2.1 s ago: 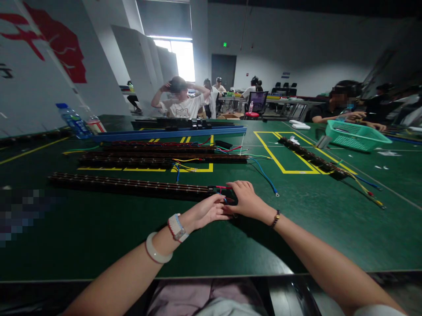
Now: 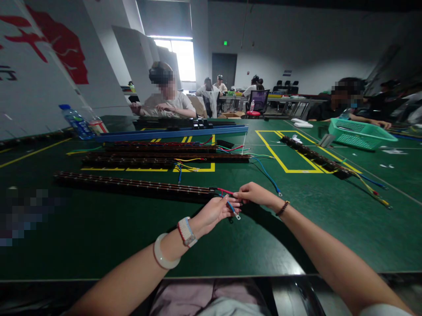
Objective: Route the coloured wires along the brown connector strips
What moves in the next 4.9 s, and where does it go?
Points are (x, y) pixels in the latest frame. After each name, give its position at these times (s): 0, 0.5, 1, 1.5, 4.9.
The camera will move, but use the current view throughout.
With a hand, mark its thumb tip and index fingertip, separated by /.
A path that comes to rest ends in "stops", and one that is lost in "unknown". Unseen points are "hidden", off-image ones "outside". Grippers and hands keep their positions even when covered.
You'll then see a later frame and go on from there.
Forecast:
long brown connector strip with red and blue wires: (137, 186) (136, 186) (135, 186) (136, 186) (150, 168)
short brown connector strip with yellow and green wires: (312, 155) (312, 155) (312, 155) (312, 155) (337, 130)
left hand: (230, 197)/(237, 202) (229, 197)/(235, 205) (230, 197)/(235, 210) (231, 200)/(231, 218) (151, 169)/(118, 158)
right hand: (233, 195)/(241, 202) (231, 177)/(234, 184) (242, 178)/(243, 179) (231, 189)/(232, 185) (358, 137)/(378, 118)

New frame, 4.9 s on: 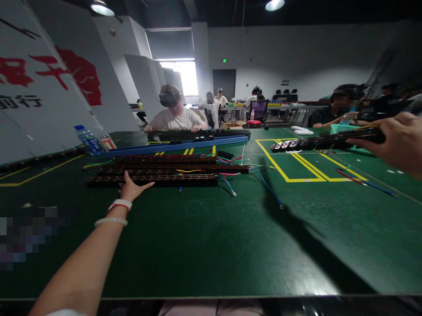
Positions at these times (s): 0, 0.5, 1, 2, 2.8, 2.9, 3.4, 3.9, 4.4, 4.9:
short brown connector strip with yellow and green wires: (326, 141) (297, 150) (226, 181) (158, 210) (153, 212) stops
right hand: (349, 147)/(369, 127) (315, 157)/(336, 130) unknown

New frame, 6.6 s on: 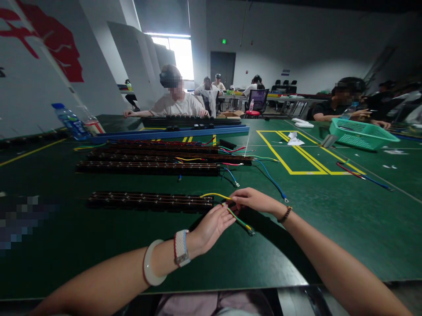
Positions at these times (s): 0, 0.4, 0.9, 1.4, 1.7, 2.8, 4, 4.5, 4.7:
left hand: (229, 208)/(232, 205) (227, 204)/(234, 202) (224, 200)/(231, 202) (223, 200)/(232, 201) (225, 200)/(234, 203) (224, 203)/(227, 212) (224, 225)/(225, 216) (228, 205)/(234, 201) (226, 204)/(234, 205)
right hand: (231, 199)/(229, 203) (229, 211)/(227, 210) (230, 208)/(226, 205) (232, 214)/(235, 208) (233, 197)/(234, 196) (235, 194)/(231, 191) (223, 212)/(224, 198) (229, 209)/(223, 205) (232, 210)/(226, 205)

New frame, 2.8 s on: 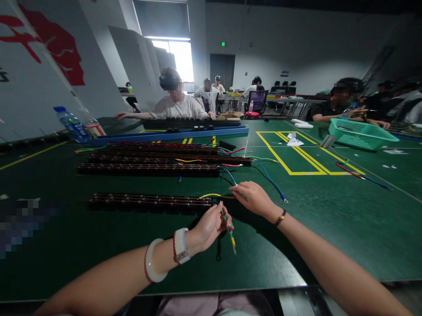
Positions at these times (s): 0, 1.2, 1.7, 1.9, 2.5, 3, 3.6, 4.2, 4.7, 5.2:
short brown connector strip with yellow and green wires: (150, 203) (153, 204) (152, 204) (151, 203) (152, 204) (153, 203) (153, 203) (156, 204) (151, 200) (131, 178)
left hand: (224, 203)/(227, 213) (223, 226)/(225, 216) (228, 205)/(234, 202) (226, 205)/(233, 205) (227, 207)/(232, 206) (226, 208)/(231, 209) (228, 206)/(233, 221) (230, 221)/(220, 230) (219, 214)/(210, 223) (210, 207)/(211, 213)
right hand: (234, 194)/(230, 192) (223, 213)/(223, 199) (228, 210)/(223, 206) (231, 210)/(226, 205) (233, 199)/(234, 197) (232, 201)/(233, 202) (230, 199)/(230, 198) (222, 207)/(218, 192) (211, 203)/(206, 198) (165, 184)/(173, 175)

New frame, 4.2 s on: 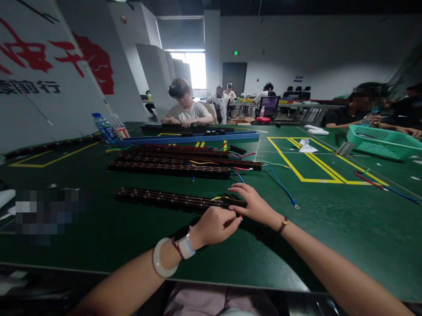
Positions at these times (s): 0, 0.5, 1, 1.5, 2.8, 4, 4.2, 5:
long brown connector strip with red and blue wires: (167, 169) (167, 169) (167, 169) (167, 169) (170, 170) (191, 177) (201, 181) (280, 201)
short brown connector strip with yellow and green wires: (173, 199) (168, 196) (151, 176) (139, 173) (146, 177) (166, 181) (176, 184) (250, 196)
short brown connector strip with yellow and blue wires: (153, 162) (153, 162) (153, 162) (153, 162) (154, 164) (172, 168) (181, 170) (237, 170)
long narrow brown connector strip with green and blue wires: (188, 161) (188, 161) (188, 161) (188, 161) (188, 161) (208, 168) (217, 172) (288, 188)
brown connector strip with red wires: (178, 153) (178, 153) (178, 153) (178, 152) (180, 152) (197, 156) (206, 158) (282, 169)
left hand: (240, 220)/(230, 229) (230, 213)/(221, 221) (222, 206)/(222, 212) (174, 182)/(172, 167) (164, 184)/(163, 166) (180, 189)/(181, 171) (190, 193)/(191, 173) (269, 212)/(269, 186)
right hand: (232, 208)/(228, 192) (221, 203)/(216, 198) (180, 183)/(187, 175) (203, 151)/(206, 148) (190, 157)/(194, 152) (207, 163)/(210, 158) (217, 166)/(220, 161) (291, 186)/(297, 185)

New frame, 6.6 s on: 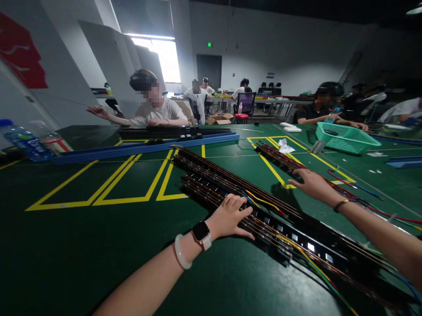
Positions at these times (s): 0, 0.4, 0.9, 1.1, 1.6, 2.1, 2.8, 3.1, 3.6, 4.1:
long brown connector strip with red and blue wires: (265, 225) (263, 223) (263, 223) (263, 222) (265, 224) (263, 221) (258, 216) (264, 217) (287, 211) (304, 202)
short brown connector strip with yellow and green wires: (231, 217) (233, 220) (230, 217) (230, 217) (230, 217) (232, 218) (232, 213) (235, 209) (254, 193) (268, 182)
short brown connector strip with yellow and blue wires: (212, 181) (212, 181) (212, 181) (212, 181) (212, 181) (223, 177) (278, 180) stops
long narrow brown connector strip with green and blue wires: (272, 201) (265, 197) (285, 197) (291, 194) (308, 188) stops
left hand: (254, 243)/(250, 210) (252, 240)/(250, 211) (253, 241)/(251, 212) (253, 240)/(250, 212) (253, 240)/(249, 212) (254, 238)/(249, 212) (253, 234)/(247, 201) (249, 224)/(243, 197) (240, 210)/(241, 198) (237, 209)/(240, 198)
right hand: (289, 182)/(294, 176) (255, 194)/(257, 187) (284, 199)/(293, 200) unknown

